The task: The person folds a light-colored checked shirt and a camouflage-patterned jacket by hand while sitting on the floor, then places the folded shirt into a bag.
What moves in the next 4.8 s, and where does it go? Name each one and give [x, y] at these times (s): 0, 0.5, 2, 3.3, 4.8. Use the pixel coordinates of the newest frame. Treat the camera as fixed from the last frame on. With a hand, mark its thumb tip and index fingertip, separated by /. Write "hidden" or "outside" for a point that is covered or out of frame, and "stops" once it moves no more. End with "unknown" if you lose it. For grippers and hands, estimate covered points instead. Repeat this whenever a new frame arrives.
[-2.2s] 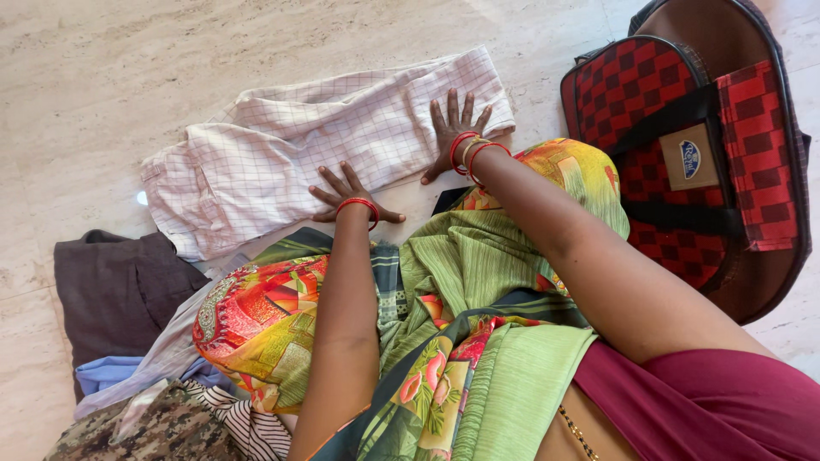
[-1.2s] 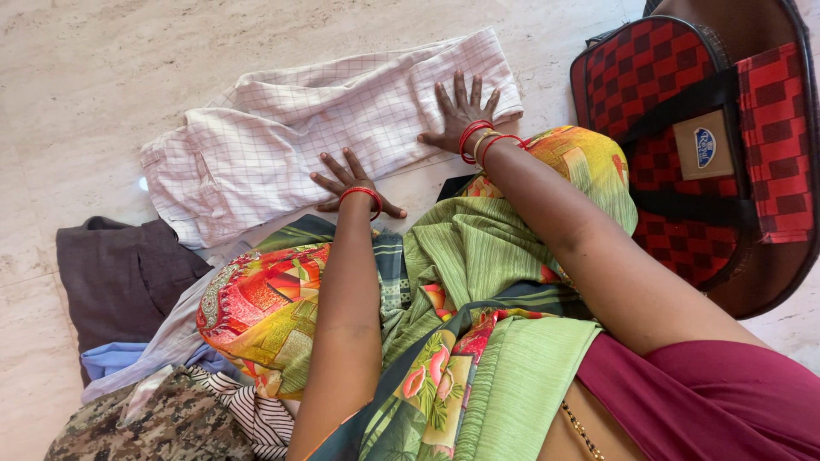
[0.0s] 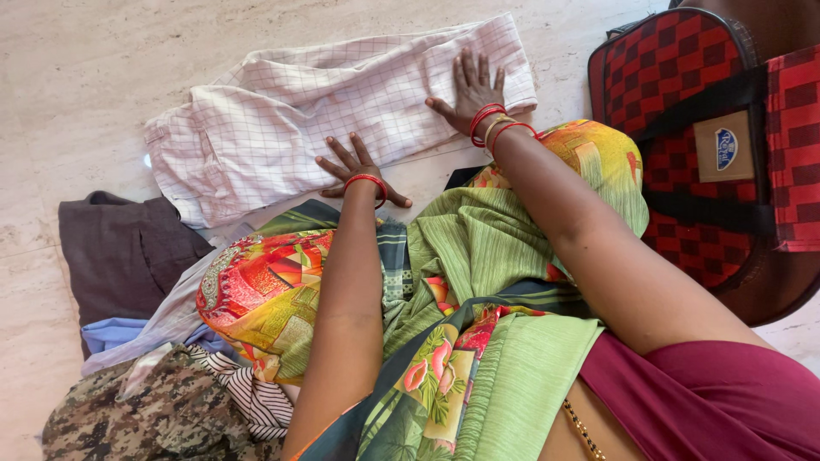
left hand: [412, 203]/[349, 133] [404, 204]/[354, 131] [312, 100]/[258, 61] [377, 199]/[345, 147] [409, 205]/[380, 146]
right hand: [426, 103]/[455, 57] [434, 123]/[473, 56] [435, 121]/[475, 39] [423, 149]/[425, 115] [512, 54]/[535, 36]

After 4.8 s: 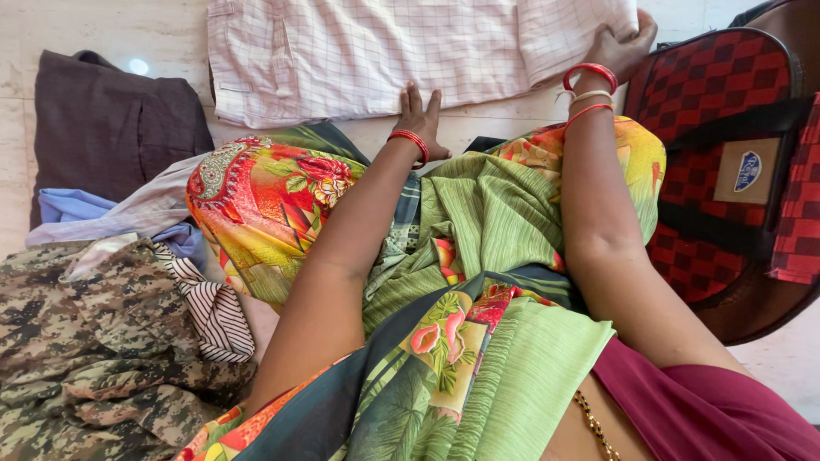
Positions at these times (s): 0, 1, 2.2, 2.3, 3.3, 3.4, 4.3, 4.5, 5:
light checked shirt: [410, 54] [364, 57] [374, 56] [373, 53] [417, 27] [416, 35] [412, 30] [411, 26] [404, 35]
left hand: [449, 160]/[436, 87] [441, 82]/[430, 82] [443, 146]/[438, 71] [444, 145]/[438, 70] [438, 120]/[431, 63] [434, 114]/[419, 60] [453, 61]/[446, 49] [424, 52]/[420, 51] [459, 52]/outside
right hand: [601, 29]/[634, 15] [469, 55]/[500, 16] [465, 70]/[500, 41] [488, 66]/[532, 38] [462, 67]/[478, 28] [418, 111]/[431, 54] [481, 68]/[521, 40] [472, 62]/[504, 24] [486, 52]/[508, 30]

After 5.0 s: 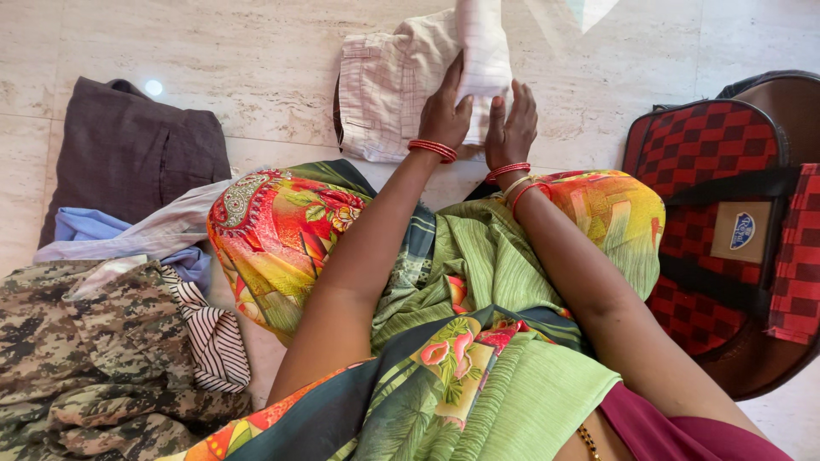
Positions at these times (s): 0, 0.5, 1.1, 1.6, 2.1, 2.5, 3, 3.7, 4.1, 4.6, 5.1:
light checked shirt: [423, 82] [398, 83] [390, 80] [390, 78] [413, 86] [432, 119] [411, 121] [397, 120] [397, 125] [389, 121] [430, 91]
red and black checkered bag: [733, 230] [733, 230] [733, 230] [733, 230] [733, 230] [733, 230] [733, 230] [733, 230] [724, 240] [718, 235] [708, 235]
left hand: [470, 99]/[461, 47] [358, 113]/[316, 85] [414, 100]/[360, 67] [416, 101]/[363, 65] [429, 139]/[390, 105] [462, 187]/[434, 160] [379, 130]/[330, 118] [384, 143]/[350, 146] [383, 149]/[349, 146] [374, 147]/[348, 140] [428, 96]/[426, 69]
right hand: [494, 100]/[511, 84] [455, 115]/[479, 81] [419, 141]/[424, 102] [406, 164]/[427, 103] [485, 126]/[503, 90] [456, 140]/[507, 114] [445, 151]/[468, 138] [469, 151]/[498, 122] [776, 223]/outside [587, 257]/[609, 223] [570, 259]/[583, 224]

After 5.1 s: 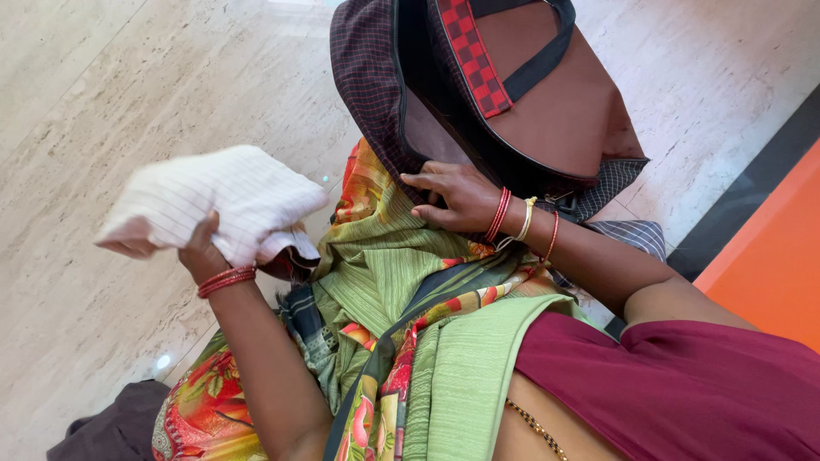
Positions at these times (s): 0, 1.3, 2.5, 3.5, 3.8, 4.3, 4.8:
light checked shirt: [218, 205] [433, 110] [447, 105] [473, 108] [474, 109] [498, 104] [498, 108]
red and black checkered bag: [487, 92] [518, 104] [513, 100] [514, 105] [515, 108] [522, 109] [510, 113]
left hand: [213, 216]/[202, 192] [424, 130]/[415, 108] [448, 127]/[432, 103] [476, 132]/[436, 87] [477, 135]/[434, 92] [479, 138]/[438, 97] [501, 224]/[490, 175]
right hand: [416, 214]/[403, 177] [524, 86]/[515, 87] [523, 68]/[457, 87] [504, 115]/[505, 97] [489, 123]/[506, 89] [536, 90]/[562, 20] [514, 89]/[526, 39]

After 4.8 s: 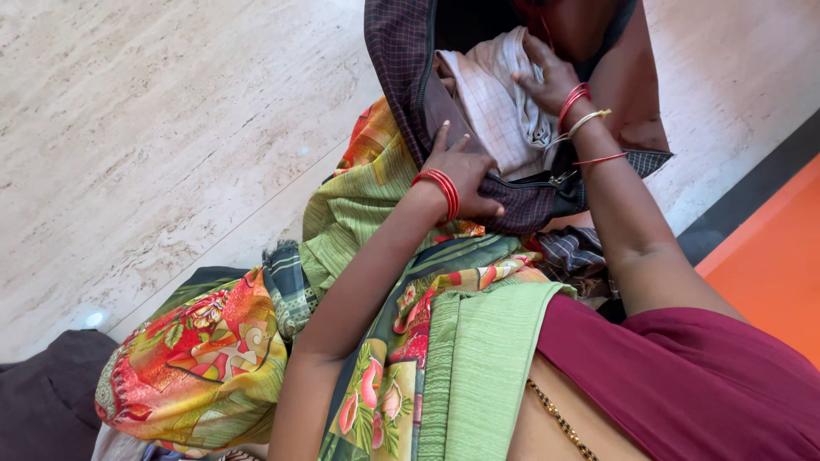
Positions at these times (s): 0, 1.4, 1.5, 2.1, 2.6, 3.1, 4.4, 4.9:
red and black checkered bag: [519, 105] [618, 161] [630, 168] [504, 65] stops
camouflage jacket: hidden outside outside outside outside outside [98, 210] [46, 348]
left hand: [499, 216]/[491, 166] [460, 177]/[450, 130] [430, 181]/[410, 136] [187, 449]/outside outside outside [199, 188]/[234, 185] outside

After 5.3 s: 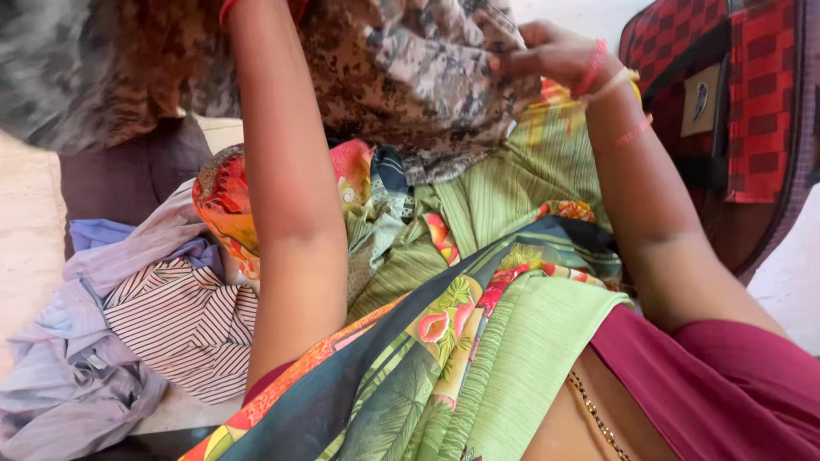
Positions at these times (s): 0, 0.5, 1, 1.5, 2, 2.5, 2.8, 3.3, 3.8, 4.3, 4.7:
camouflage jacket: [346, 70] [368, 70] [359, 67] [365, 75] [375, 75] [373, 73] [370, 76] [357, 68] [354, 54] [342, 52] [361, 63]
right hand: [499, 67]/[499, 66] [484, 78]/[493, 53] [497, 91]/[490, 76] [552, 44]/[542, 30] [398, 127]/[396, 111] [402, 140]/[405, 116] [399, 140]/[402, 122] [397, 140]/[400, 120] [404, 134]/[403, 121] [394, 137]/[397, 123] [419, 95]/[421, 95]

